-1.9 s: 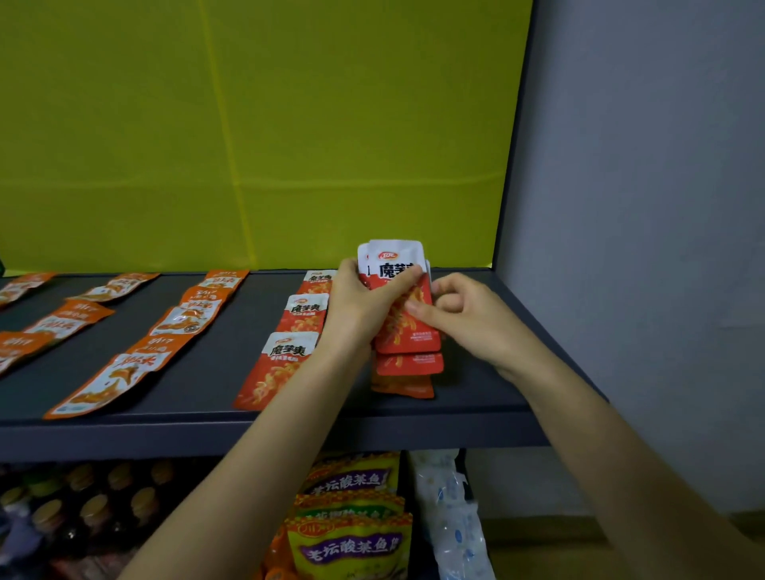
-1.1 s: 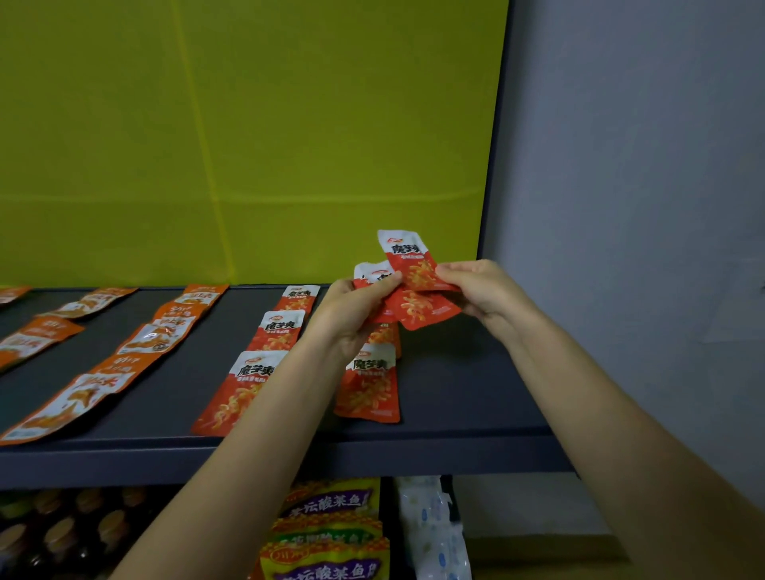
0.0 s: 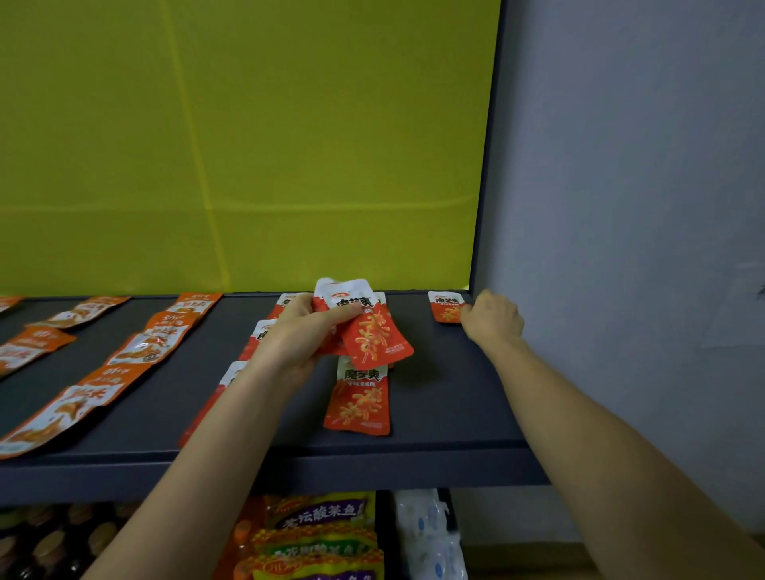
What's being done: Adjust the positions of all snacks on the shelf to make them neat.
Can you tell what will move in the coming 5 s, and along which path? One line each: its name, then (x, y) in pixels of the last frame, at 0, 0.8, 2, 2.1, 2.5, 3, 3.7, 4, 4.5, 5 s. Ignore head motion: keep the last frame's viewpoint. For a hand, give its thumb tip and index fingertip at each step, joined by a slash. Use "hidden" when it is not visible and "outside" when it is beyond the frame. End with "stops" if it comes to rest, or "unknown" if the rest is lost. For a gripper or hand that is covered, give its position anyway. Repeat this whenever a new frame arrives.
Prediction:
red and white konjac snack packet: (368, 325) (496, 280) (459, 331) stops
red and white konjac snack packet: (335, 323) (461, 376) (486, 395) (489, 396) (491, 393) (485, 385) stops
left hand: (364, 305)/(360, 303) (463, 362)/(458, 343) (493, 373)/(461, 355) (497, 375)/(463, 360) (493, 369)/(461, 356) (364, 342)/(338, 333) (355, 349)/(349, 346) (356, 355)/(344, 331) (297, 325)/(305, 314) (251, 336)/(246, 340)
right hand: (473, 304)/(485, 304) (493, 267)/(483, 293) (459, 316)/(488, 325) (463, 315)/(487, 324) (466, 314)/(490, 321) (388, 335)/(397, 325) (379, 337)/(398, 313) (373, 355)/(387, 323) (357, 333)/(364, 314) (276, 339)/(289, 334)

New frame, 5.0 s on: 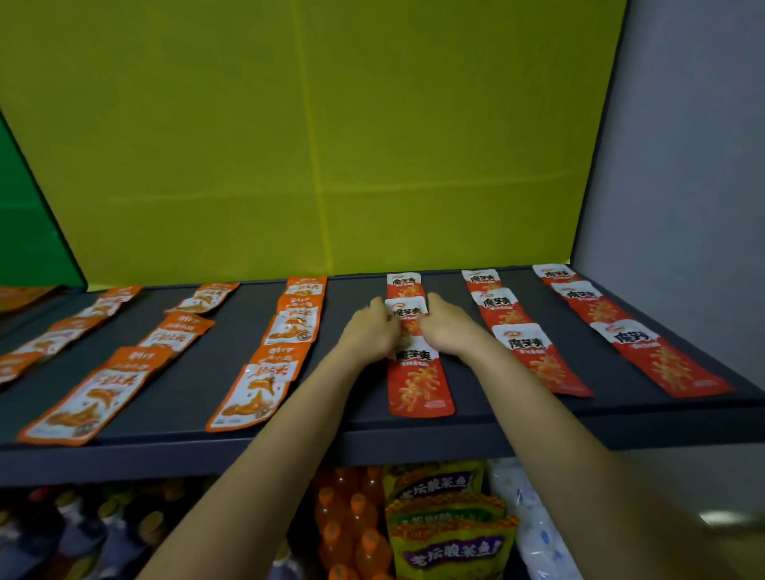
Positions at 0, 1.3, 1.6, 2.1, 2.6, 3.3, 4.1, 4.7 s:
left hand: (394, 314)/(381, 318) (273, 333)/(275, 330) (268, 339)/(276, 327) (267, 339)/(270, 328) (230, 321)/(238, 309) (136, 332)/(151, 328) (53, 297)/(75, 298) outside/(18, 342)
right hand: (422, 315)/(424, 311) (290, 335)/(312, 318) (275, 334)/(295, 311) (283, 335)/(295, 315) (274, 326)/(294, 302) (145, 339)/(194, 313) (128, 316)/(149, 291) (15, 340)/(57, 330)

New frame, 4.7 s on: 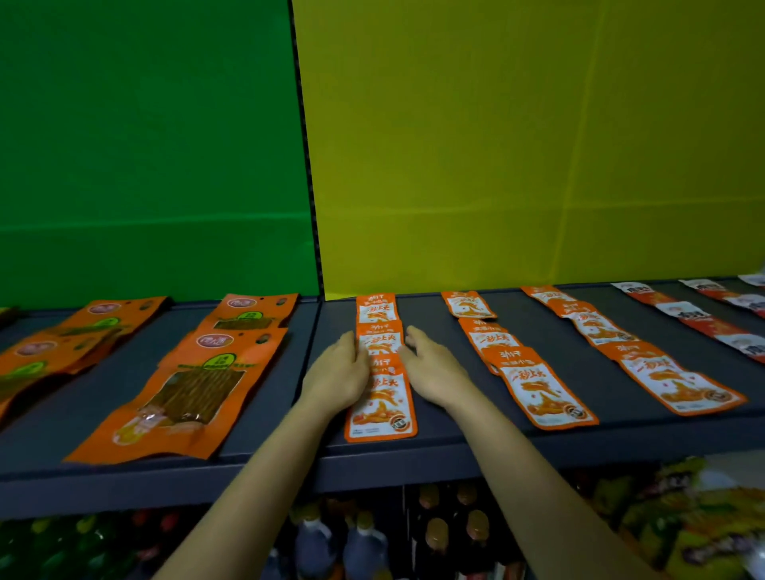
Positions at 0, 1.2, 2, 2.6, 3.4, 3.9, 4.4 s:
left hand: (366, 340)/(361, 345) (207, 311)/(225, 296) (175, 362)/(173, 346) (35, 332)/(52, 324) outside outside/(0, 351) outside
right hand: (399, 340)/(401, 332) (322, 321)/(316, 296) (231, 360)/(249, 338) (122, 339)/(135, 305) (9, 381)/(47, 360) (25, 378)/(67, 354) outside

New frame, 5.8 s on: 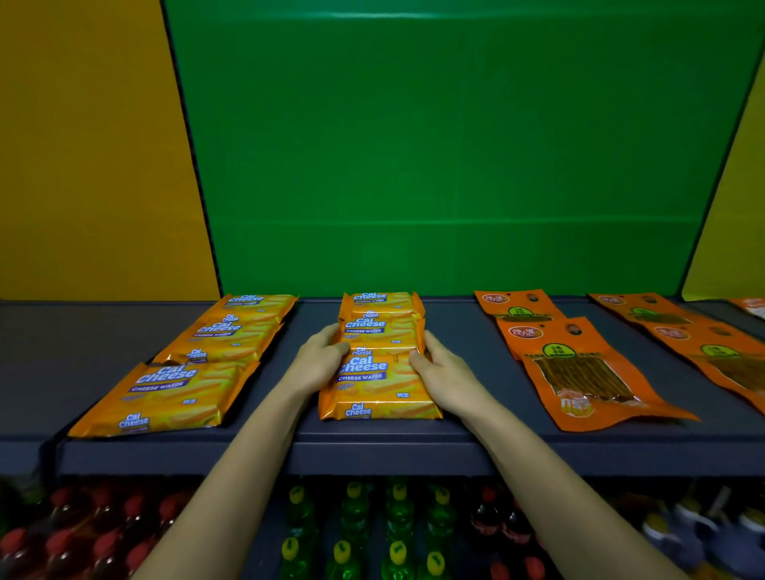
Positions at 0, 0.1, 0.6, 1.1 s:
left hand: (346, 346)/(348, 328) (346, 346)/(349, 327) (289, 301)/(291, 289) (151, 351)/(153, 334)
right hand: (403, 342)/(403, 325) (404, 343)/(408, 325) (406, 312)/(407, 290) (229, 347)/(230, 330)

